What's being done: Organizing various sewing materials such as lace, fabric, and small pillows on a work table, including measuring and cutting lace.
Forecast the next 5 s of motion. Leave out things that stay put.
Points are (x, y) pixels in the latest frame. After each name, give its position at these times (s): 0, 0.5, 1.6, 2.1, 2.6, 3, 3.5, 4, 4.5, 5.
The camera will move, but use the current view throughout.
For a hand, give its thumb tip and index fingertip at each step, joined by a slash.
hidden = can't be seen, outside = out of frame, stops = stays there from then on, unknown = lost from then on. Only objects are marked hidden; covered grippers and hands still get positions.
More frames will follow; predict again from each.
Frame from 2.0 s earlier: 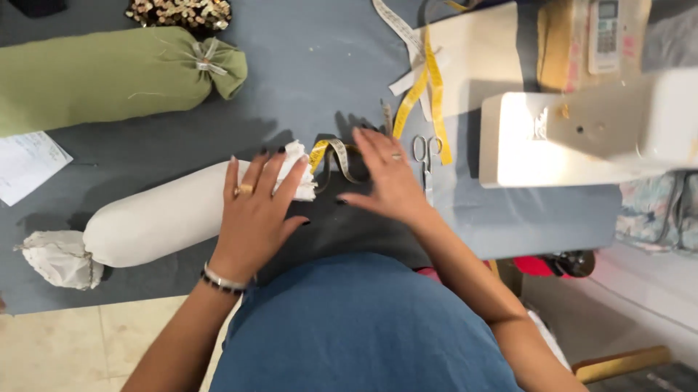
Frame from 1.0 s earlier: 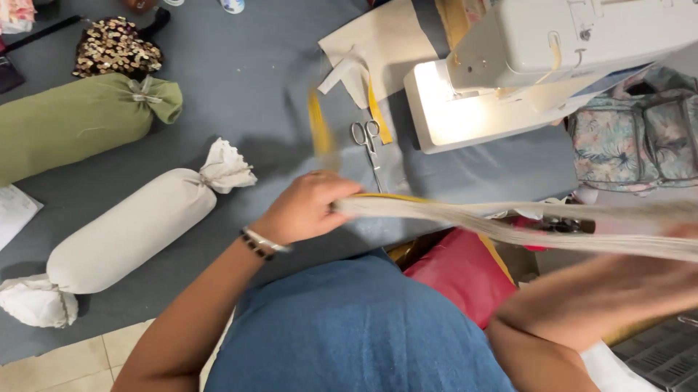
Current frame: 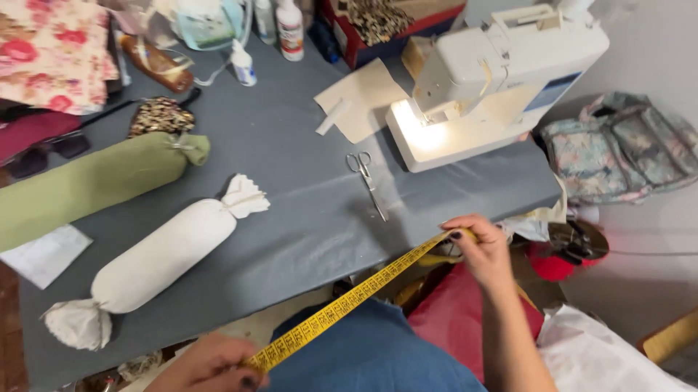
yellow and white measuring tape: (354, 296) (219, 330) (282, 369) (288, 346) (289, 349) (297, 357) (304, 366) (292, 352) (279, 332) (306, 257)
left hand: (261, 369)/(261, 385) (138, 325)/(148, 284) (280, 369)/(290, 386) (288, 361)/(296, 378) (299, 366)/(304, 388) (297, 366)/(286, 380) (300, 379)/(288, 385) (292, 373)/(290, 384) (295, 346)/(299, 332) (301, 251)/(302, 224)
right hand: (453, 232)/(446, 226) (353, 378)/(352, 387) (306, 368)/(284, 323) (309, 352)/(283, 302) (310, 348)/(290, 295) (317, 334)/(312, 316) (344, 343)/(302, 327) (333, 361)/(294, 355) (299, 337)/(283, 305) (312, 246)/(298, 234)

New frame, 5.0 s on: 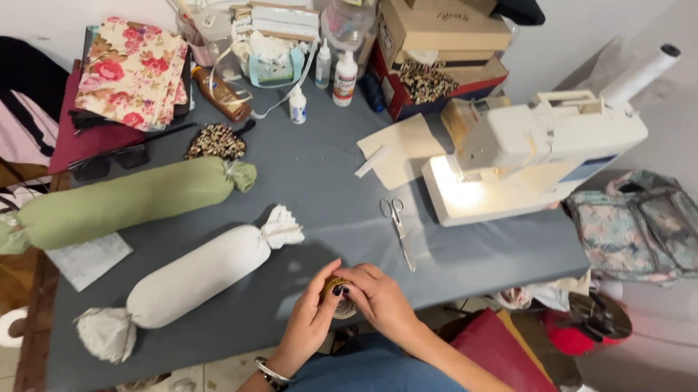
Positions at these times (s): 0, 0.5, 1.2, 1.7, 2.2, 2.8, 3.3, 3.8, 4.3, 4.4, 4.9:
yellow and white measuring tape: (341, 296) (331, 233) (285, 148) (276, 39) (266, 57) (269, 56) stops
card of white lace trim: (282, 21) (282, 21) (282, 21) (282, 21) (282, 21) (282, 21) (280, 21) outside (357, 69) (363, 71) (370, 90)
left hand: (336, 290)/(338, 262) (316, 228)/(322, 218) (288, 202)/(270, 186) (265, 239)/(256, 230) (252, 253)/(254, 243) (269, 252)/(255, 242) (267, 265)/(258, 253) (263, 208)/(252, 190) (351, 87)/(339, 75) (359, 83)/(351, 72) (371, 94)/(357, 68)
right hand: (347, 286)/(334, 272) (336, 244)/(327, 214) (302, 152)/(292, 146) (294, 43)/(288, 42) (275, 53)/(271, 59) (271, 62)/(274, 59) (311, 42)/outside outside (364, 62)/(365, 12) (385, 94)/(381, 42) (369, 180)/(368, 169)

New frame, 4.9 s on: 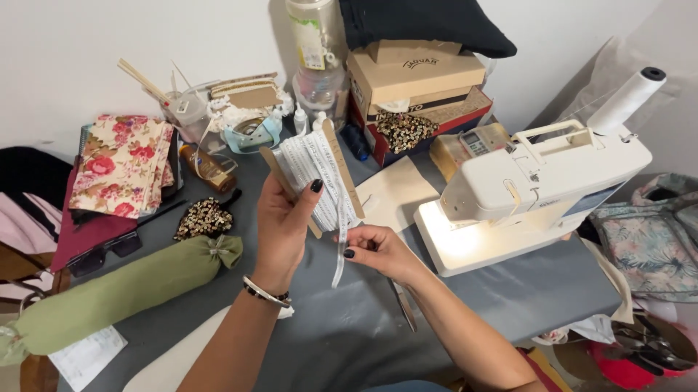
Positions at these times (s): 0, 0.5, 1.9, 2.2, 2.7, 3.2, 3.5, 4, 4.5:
card of white lace trim: (314, 180) (296, 194) (266, 89) (261, 83) (224, 94) (233, 95) stops
thin cream ribbon: (205, 152) (205, 152) (205, 152) (205, 152) (205, 152) (209, 165) (152, 114) (219, 133) (301, 309)
left hand: (317, 183)/(303, 155) (290, 185)/(280, 159) (185, 313)/(161, 284) (195, 353)/(173, 337) (217, 356)/(200, 346) unknown
right hand: (342, 255)/(341, 241) (338, 268)/(339, 273) (283, 83)/(289, 81) (273, 75)/(282, 75) (243, 92)/(237, 86) (191, 144)/(191, 145) (153, 90)/(162, 97) outside/(337, 24) (347, 309)/(318, 226)

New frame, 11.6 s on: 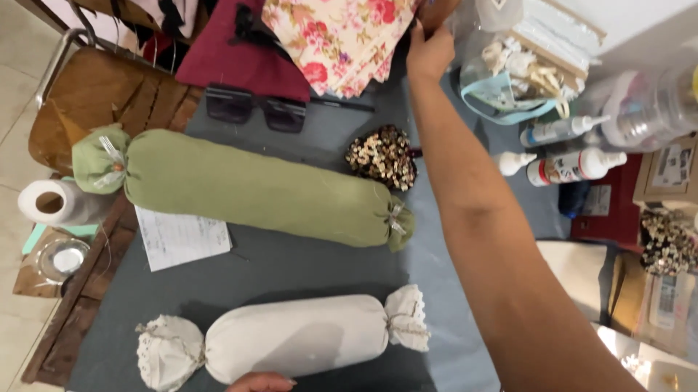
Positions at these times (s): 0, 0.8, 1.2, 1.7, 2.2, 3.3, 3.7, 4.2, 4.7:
left hand: outside/(267, 376) (271, 228)/(274, 169) (357, 209)/(370, 195) (383, 194)/(382, 194) (455, 340)/(448, 326) outside outside outside outside
right hand: (419, 20)/(428, 26) (409, 212)/(406, 208) (517, 335)/(512, 334) outside outside outside outside outside (259, 261)/(266, 252)

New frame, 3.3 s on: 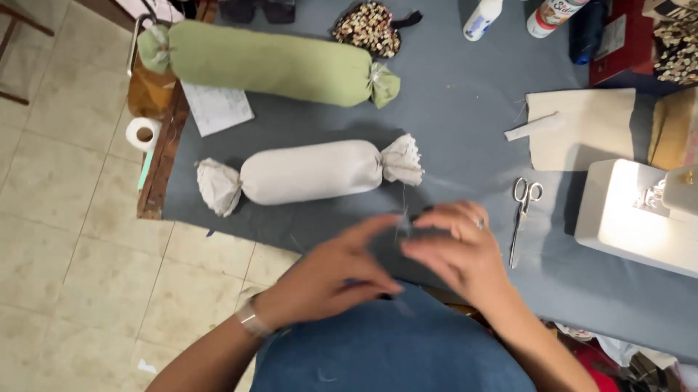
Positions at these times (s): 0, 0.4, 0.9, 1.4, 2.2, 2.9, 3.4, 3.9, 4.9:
white paper note: (218, 108) (218, 108) (218, 108) (218, 108) (210, 100) (227, 128) stops
left hand: (384, 291)/(398, 291) (334, 332)/(344, 329) outside (68, 265)/(65, 255) (227, 138)/(239, 130) (300, 196)/(310, 194) (362, 207)/(366, 213) (289, 208)/(296, 206) (190, 218)/(195, 208)
right hand: (412, 254)/(405, 245) (436, 300)/(427, 280) (399, 256)/(391, 245) (275, 134)/(279, 126) (337, 197)/(335, 195) (309, 208)/(313, 200) (378, 222)/(377, 218) (396, 42)/(401, 48) (318, 11)/(319, 4)

